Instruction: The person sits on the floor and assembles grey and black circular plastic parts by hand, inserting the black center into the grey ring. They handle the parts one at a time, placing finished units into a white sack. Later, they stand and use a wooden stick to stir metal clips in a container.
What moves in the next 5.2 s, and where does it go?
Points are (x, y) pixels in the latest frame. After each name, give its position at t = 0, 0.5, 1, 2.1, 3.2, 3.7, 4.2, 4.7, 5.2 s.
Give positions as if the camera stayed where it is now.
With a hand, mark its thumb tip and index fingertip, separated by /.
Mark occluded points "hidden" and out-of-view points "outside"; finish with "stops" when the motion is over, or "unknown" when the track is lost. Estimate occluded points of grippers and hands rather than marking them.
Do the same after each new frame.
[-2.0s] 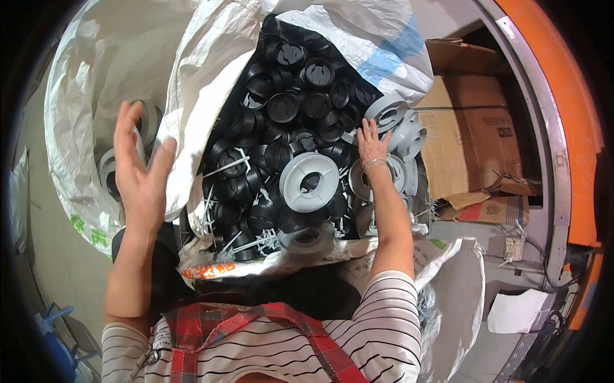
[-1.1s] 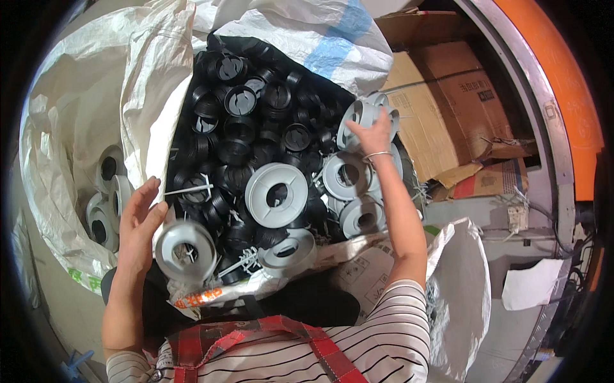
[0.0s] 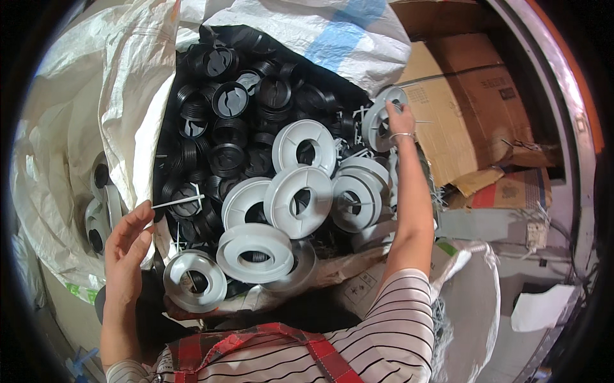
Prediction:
grey plastic ring: (195, 281) (195, 281) (195, 281) (195, 281) (195, 281) (195, 281) (208, 273) (146, 268) (168, 275)
grey plastic ring: (254, 253) (254, 253) (254, 253) (254, 253) (254, 253) (233, 303) (203, 359) stops
grey plastic ring: hidden hidden hidden hidden hidden (253, 245) (257, 221) (277, 225) (277, 225)
black plastic cap: hidden hidden hidden hidden hidden hidden hidden (233, 168) (176, 284)
white woven sack with green print: (91, 158) (91, 158) (91, 158) (84, 176) (80, 207) (81, 234) stops
left hand: (147, 234)/(146, 207) (149, 239)/(150, 213) (135, 245)/(138, 223) (40, 222)/(59, 205) (76, 230)/(55, 208) (179, 264)/(168, 235) (206, 266)/(192, 252) (134, 283)/(138, 270) (146, 304)/(159, 286)
right hand: (386, 102)/(402, 105) (355, 127)/(367, 121) (383, 150)/(405, 142) (174, 179)/(183, 153) (218, 211)/(220, 214) (251, 263)/(254, 254) (237, 230)/(250, 213) (229, 181)/(233, 175) (181, 301)/(175, 264)

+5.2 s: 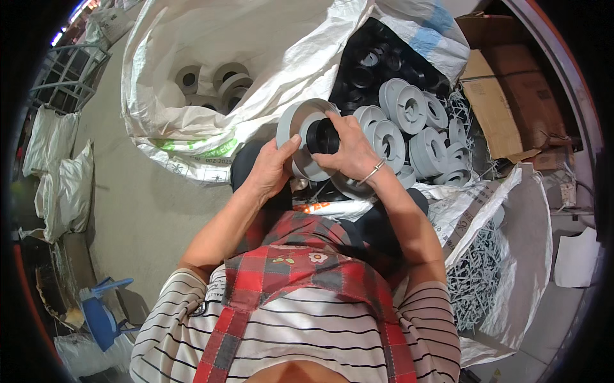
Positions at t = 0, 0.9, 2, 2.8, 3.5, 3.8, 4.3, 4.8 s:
grey plastic ring: (307, 139) (307, 170) (215, 92) stops
grey plastic ring: (353, 185) (353, 185) (349, 170) (290, 160) (311, 150) (314, 161) (320, 171) (318, 154)
black plastic cap: (322, 137) (316, 177) hidden hidden hidden hidden hidden hidden
black plastic cap: hidden hidden hidden (340, 139) (318, 144) (319, 165) (325, 172) (327, 157)
left hand: (295, 136)/(306, 135) (294, 161)/(305, 158) (286, 341)/(315, 264) (277, 161)/(287, 158) (298, 143)/(309, 144) (299, 153)/(312, 155) (308, 162)/(321, 161) (323, 181)/(316, 155)
right hand: (320, 155)/(331, 119) (332, 188)/(308, 161) (361, 163)/(364, 156) (331, 132)/(334, 139) (324, 164)/(329, 151) (327, 181)/(323, 142) (331, 189)/(328, 149) (321, 171)/(335, 141)

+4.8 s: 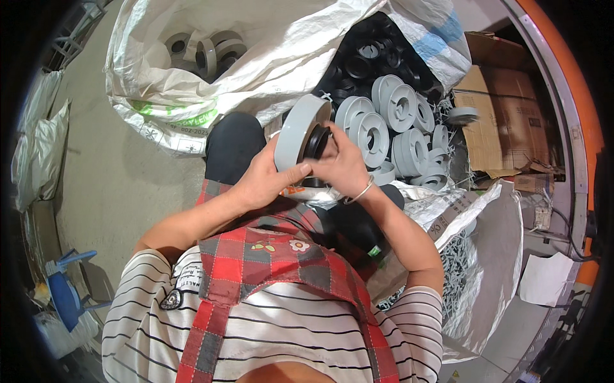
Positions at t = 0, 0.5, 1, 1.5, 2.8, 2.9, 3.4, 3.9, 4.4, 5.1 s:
grey plastic ring: (302, 137) (201, 55) (201, 55) (201, 55) hidden hidden hidden hidden hidden hidden
grey plastic ring: (369, 139) (360, 131) (279, 138) (307, 133) (206, 52) (206, 52) (206, 52) (206, 52) (206, 52) hidden
grey plastic ring: (353, 113) (353, 113) (353, 113) (353, 113) (301, 141) (306, 144) (290, 121) (312, 148) (316, 128) (211, 55)
grey plastic ring: (402, 107) (402, 107) (402, 107) (402, 107) (402, 107) (402, 107) (402, 107) (402, 107) (402, 107) (358, 104)
black plastic cap: (318, 142) (174, 42) hidden hidden hidden hidden hidden hidden hidden hidden
black plastic cap: hidden hidden (325, 114) (324, 134) (193, 56) hidden hidden hidden hidden hidden
black plastic cap: hidden hidden hidden hidden hidden hidden (336, 110) (325, 153) (331, 126) hidden
left hand: (308, 166)/(302, 138) (284, 136)/(273, 74) (282, 136)/(275, 134) (298, 122)/(307, 125) (290, 173)/(316, 135) (297, 181)/(311, 152) (296, 123)/(296, 120) (302, 134)/(313, 139) (318, 134)/(322, 127) (310, 143)/(333, 106)
right hand: (306, 155)/(323, 126) (344, 158)/(353, 132) (321, 123)/(325, 115) (322, 137)/(334, 118) (315, 170)/(300, 154) (322, 166)/(314, 152) (329, 123)/(344, 95) (334, 173)/(316, 140) (323, 144)/(328, 133) (357, 134)/(356, 117)

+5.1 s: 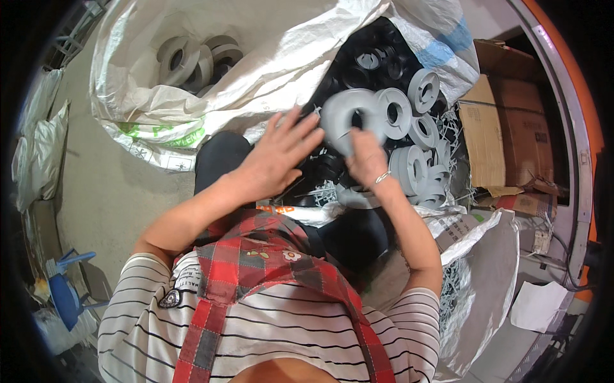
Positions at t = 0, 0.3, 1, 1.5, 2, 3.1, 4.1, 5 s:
grey plastic ring: (353, 122) (308, 156) (315, 147) (311, 163) (240, 36) stops
grey plastic ring: (393, 113) (393, 113) (393, 113) (393, 113) (393, 116) (323, 139) (197, 23) (195, 75)
grey plastic ring: hidden (413, 169) (413, 169) (413, 169) (413, 169) (413, 169) (410, 170) (296, 139)
black plastic cap: hidden (353, 112) (330, 154) (324, 177) (201, 45) hidden hidden hidden
black plastic cap: hidden hidden hidden hidden hidden (338, 137) (189, 33) (189, 76)
left hand: (297, 168)/(321, 132) (304, 174)/(300, 161) (306, 146)/(314, 145) (309, 156)/(317, 158) (279, 111)/(262, 62) (315, 133)/(324, 134) (231, 47)/(183, 23) (300, 134)/(301, 132)
right hand: (351, 153)/(351, 134) (337, 121)/(351, 109) (319, 173)/(343, 127) (325, 188)/(322, 150) (371, 129)/(386, 118) (336, 146)/(349, 129) (397, 163)/(414, 158) (347, 142)/(347, 136)

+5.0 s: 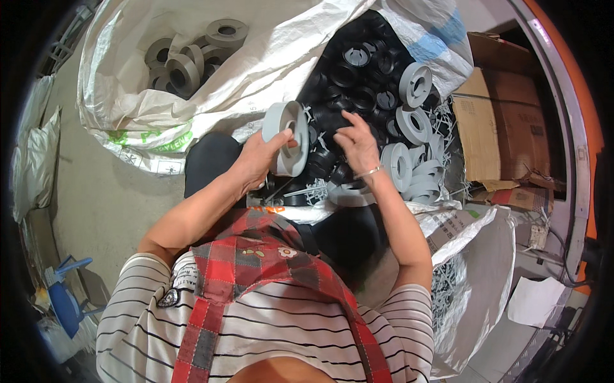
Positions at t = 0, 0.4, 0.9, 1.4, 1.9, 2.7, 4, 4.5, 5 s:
grey plastic ring: (286, 138) (303, 156) (307, 162) (276, 81) (179, 32) hidden hidden hidden hidden
grey plastic ring: (397, 168) (397, 168) (397, 168) (397, 168) (318, 156) (315, 149) (266, 69) (173, 30) hidden
grey plastic ring: hidden hidden hidden hidden (393, 168) (393, 168) (393, 168) (332, 147) (273, 132)
black plastic cap: (340, 124) (316, 157) (323, 164) (252, 94) (179, 31) hidden hidden hidden hidden
black plastic cap: hidden hidden hidden hidden hidden (331, 148) hidden (172, 31) hidden
left hand: (290, 133)/(291, 131) (295, 147)/(304, 150) (302, 164)/(309, 160) (286, 126)/(266, 83) (297, 177)/(321, 148) (308, 142)/(319, 144) (279, 116)/(253, 86) (294, 134)/(291, 122) (273, 130)/(277, 129)
right hand: (338, 140)/(339, 134) (318, 181)/(320, 138) (313, 182)/(325, 150) (340, 151)/(350, 147) (329, 179)/(327, 155) (339, 141)/(347, 134) (351, 148)/(358, 149) (375, 121)/(359, 134) (335, 115)/(342, 113)

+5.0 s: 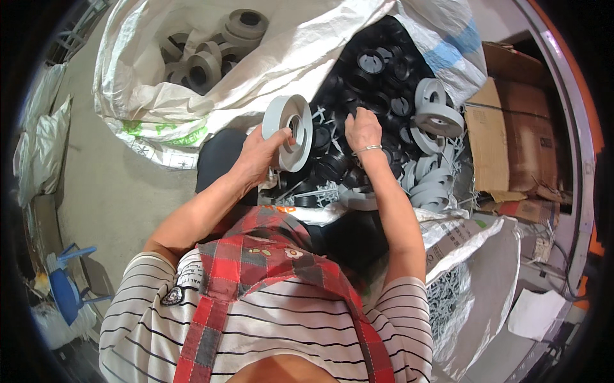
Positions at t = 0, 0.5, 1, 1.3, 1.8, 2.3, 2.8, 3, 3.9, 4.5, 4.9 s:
grey plastic ring: (288, 132) (318, 150) (322, 146) (206, 24) (198, 26) stops
grey plastic ring: (427, 137) (427, 137) (427, 137) (431, 136) (377, 129) (299, 128) (324, 143) (318, 163) (320, 141) (196, 26) (196, 26)
grey plastic ring: (438, 120) (438, 120) (438, 120) (438, 120) (438, 120) (438, 120) (438, 120) (438, 120) (438, 120) (430, 126) (377, 137)
black plastic cap: (357, 113) (335, 159) (335, 160) hidden hidden hidden hidden hidden hidden hidden hidden
black plastic cap: hidden hidden hidden hidden hidden (393, 100) (339, 145) (328, 178) (338, 153) (195, 26) (195, 26)
left hand: (289, 130)/(292, 129) (310, 150)/(317, 151) (321, 161)/(322, 158) (221, 40)/(194, 25) (323, 139)/(325, 139) (297, 125)/(297, 137) (314, 132)/(322, 133) (312, 147)/(321, 152) (324, 161)/(322, 148) (290, 109)/(280, 75) (339, 149)/(371, 135)
right hand: (349, 118)/(356, 117) (328, 181)/(343, 139) (338, 156)/(336, 168) (395, 131)/(412, 127) (369, 160)/(378, 140) (382, 110)/(388, 103) (330, 160)/(351, 127) (334, 192)/(334, 148) (335, 158)/(343, 162) (402, 118)/(420, 115) (354, 173)/(358, 153)

